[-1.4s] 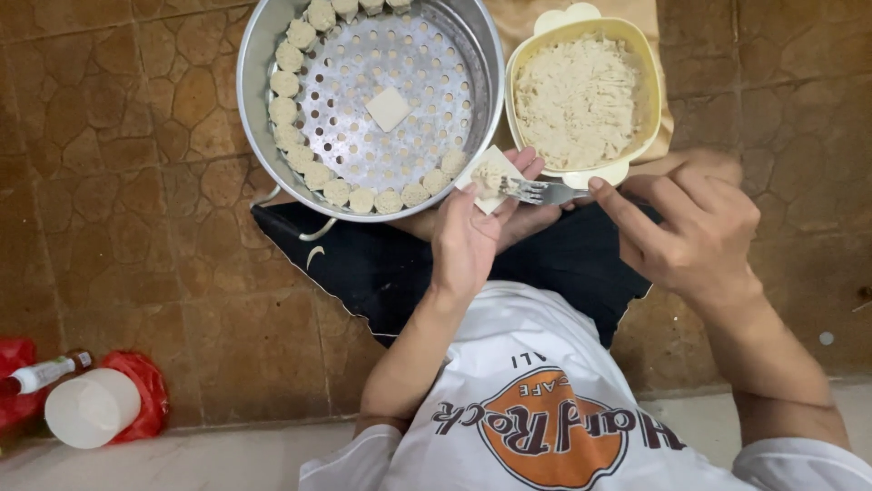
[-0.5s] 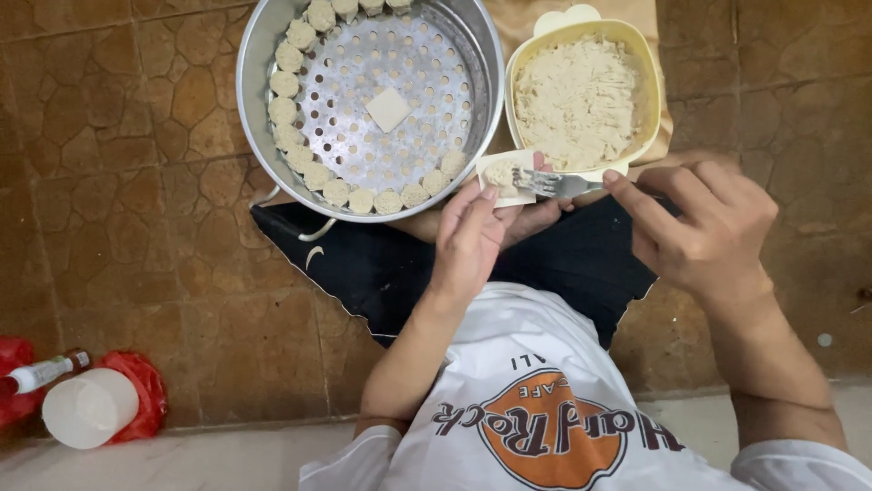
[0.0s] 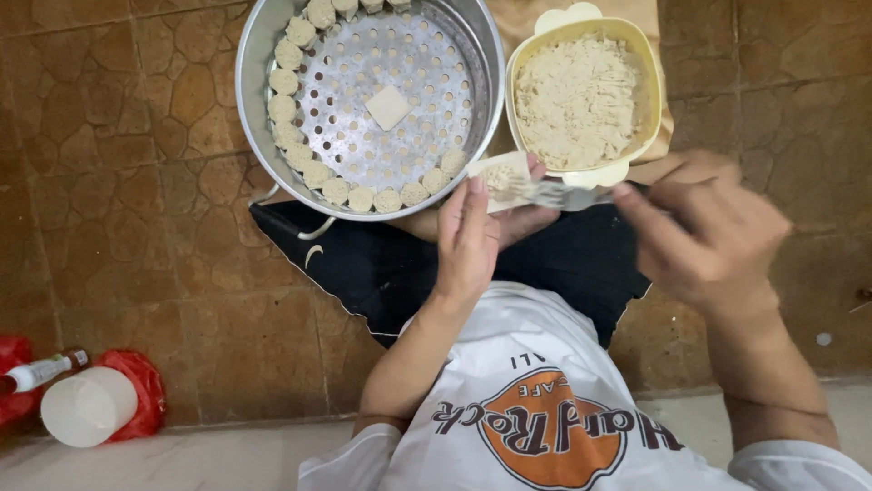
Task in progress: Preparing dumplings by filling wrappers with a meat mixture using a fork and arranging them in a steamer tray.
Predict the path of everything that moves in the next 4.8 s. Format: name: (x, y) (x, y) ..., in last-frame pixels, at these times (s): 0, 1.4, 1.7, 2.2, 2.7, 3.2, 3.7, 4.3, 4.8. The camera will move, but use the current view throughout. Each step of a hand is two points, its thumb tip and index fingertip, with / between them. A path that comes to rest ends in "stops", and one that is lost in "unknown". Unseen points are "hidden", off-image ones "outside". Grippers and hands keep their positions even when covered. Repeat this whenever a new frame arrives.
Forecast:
metal fork: (583, 198) (564, 198) (570, 202) (572, 187) (562, 175) (577, 187) (562, 204) (552, 202) (566, 187)
left hand: (481, 184)/(512, 155) (480, 190)/(510, 161) (477, 189)/(504, 162) (481, 199)/(486, 172) (478, 189)/(504, 183) (475, 188)/(503, 164) (473, 188)/(505, 156) (475, 189)/(501, 158) (476, 193)/(510, 151)
right hand: (636, 185)/(619, 183) (618, 199)/(596, 182) (632, 197)/(604, 189) (638, 179)/(610, 174) (633, 173)/(599, 160) (642, 181)/(613, 171) (621, 208)/(594, 187) (617, 200)/(587, 188) (627, 181)/(602, 174)

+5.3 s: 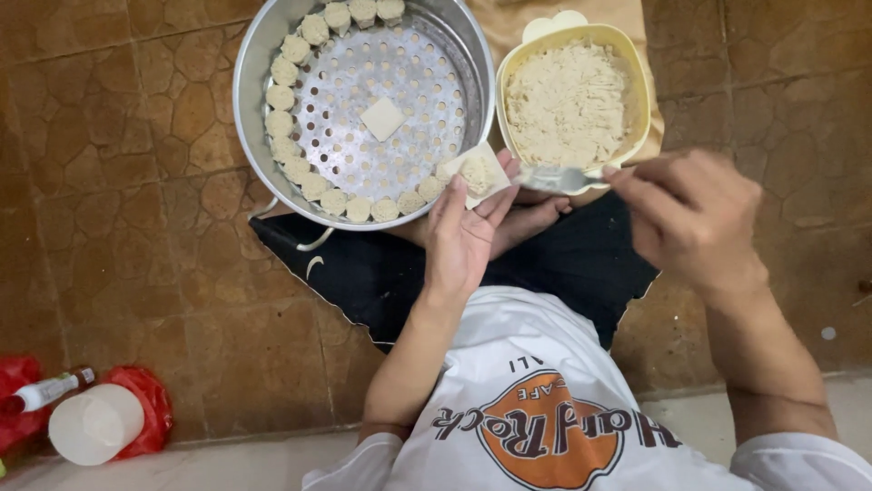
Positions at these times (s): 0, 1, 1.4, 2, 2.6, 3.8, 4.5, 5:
metal fork: (578, 179) (636, 61) (628, 66) (618, 69) (614, 67) (543, 166) (543, 172) (540, 187)
square dumpling wrapper with filling: (476, 175) (517, 163) (511, 162) (510, 162) (512, 161) (477, 181) (477, 184) (490, 196)
left hand: (458, 180)/(486, 155) (504, 160)/(533, 141) (497, 155)/(526, 139) (498, 156)/(525, 139) (499, 155)/(527, 138) (461, 187)/(485, 144) (458, 185)/(487, 147) (473, 187)/(497, 160)
right hand: (641, 175)/(614, 170) (670, 57)/(682, 75) (656, 51)/(675, 60) (652, 67)/(657, 62) (641, 63)/(648, 54) (603, 183)/(570, 162) (618, 179)/(573, 163) (612, 171)/(579, 162)

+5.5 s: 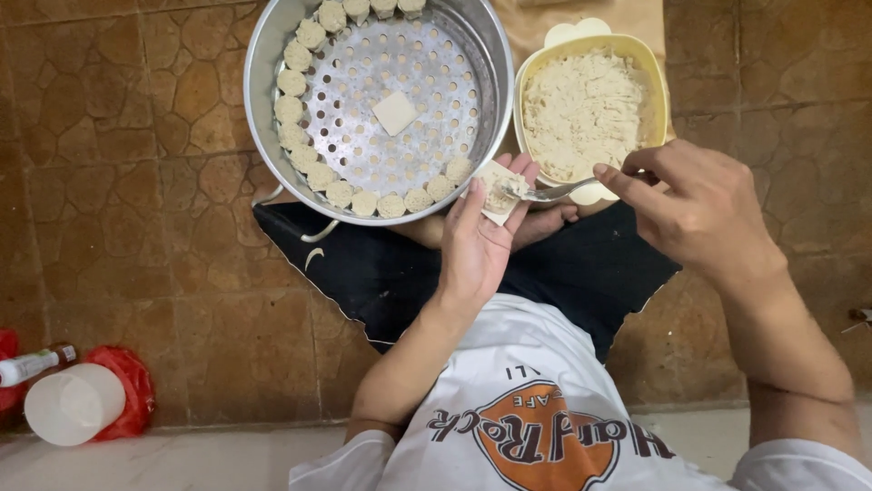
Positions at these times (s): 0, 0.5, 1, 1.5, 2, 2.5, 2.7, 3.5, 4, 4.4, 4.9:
metal fork: (561, 188) (582, 179) (573, 182) (560, 184) (571, 180) (565, 193) (565, 196) (553, 207) (568, 197) (559, 211) (552, 215)
left hand: (477, 184)/(509, 157) (479, 191)/(508, 157) (492, 196)/(507, 159) (491, 194)/(506, 162) (483, 195)/(504, 162) (482, 198)/(497, 163) (478, 196)/(498, 162) (479, 198)/(496, 165) (471, 199)/(491, 167) stops
right hand: (643, 175)/(606, 168) (638, 170)/(621, 170) (637, 186)/(613, 185) (639, 206)/(595, 177) (642, 187)/(605, 170) (633, 208)/(591, 184) (630, 202)/(590, 187) (627, 228)/(579, 201) (635, 207)/(596, 188) (636, 224)/(585, 198) (627, 224)/(573, 197)

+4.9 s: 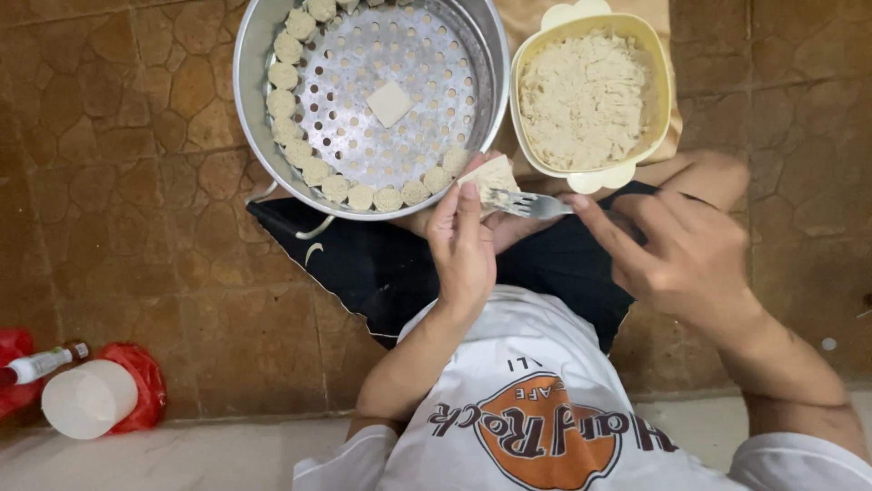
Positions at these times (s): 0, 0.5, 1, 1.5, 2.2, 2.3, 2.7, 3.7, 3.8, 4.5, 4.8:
metal fork: (552, 207) (557, 191) (559, 189) (575, 183) (562, 197) (547, 201) (547, 201) (535, 212) (532, 217) (533, 218) (525, 220)
square dumpling wrapper with filling: (489, 184) (490, 182) (490, 182) (488, 181) (485, 195) (481, 194) (478, 194) (468, 207) (464, 213) stops
left hand: (472, 190)/(487, 157) (481, 193)/(500, 164) (477, 196)/(484, 154) (470, 190)/(479, 149) (475, 186)/(488, 146) (465, 184)/(478, 149) (465, 187)/(476, 154) (458, 185)/(468, 142) (445, 178)/(472, 148) (449, 171)/(481, 145) (461, 186)/(469, 149)
right hand: (629, 215)/(573, 189) (614, 194)/(586, 184) (620, 190)/(587, 181) (648, 192)/(604, 176) (622, 193)/(586, 187) (611, 212)/(567, 186) (616, 209)/(573, 190) (599, 222)/(563, 198) (596, 225)/(554, 205) (593, 223)/(557, 201) (581, 230)/(551, 206)

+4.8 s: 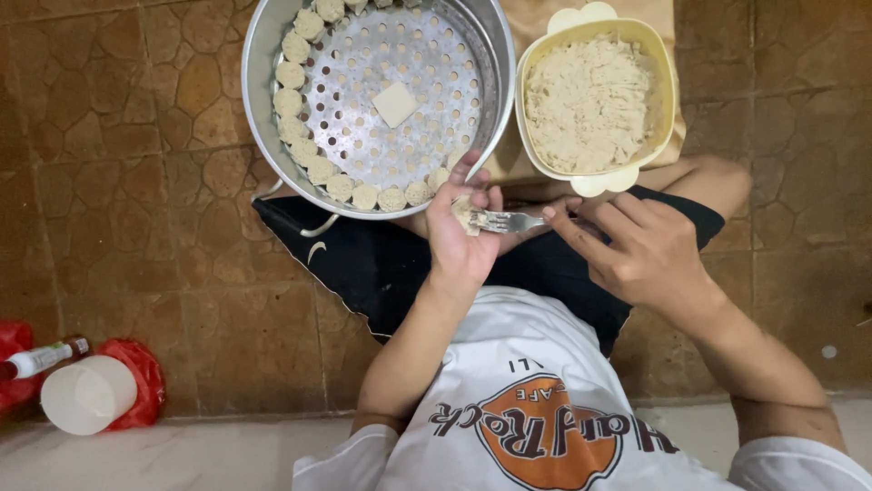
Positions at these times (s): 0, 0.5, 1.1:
left hand: (465, 186)/(473, 149) (452, 165)/(493, 151) (449, 188)/(463, 157)

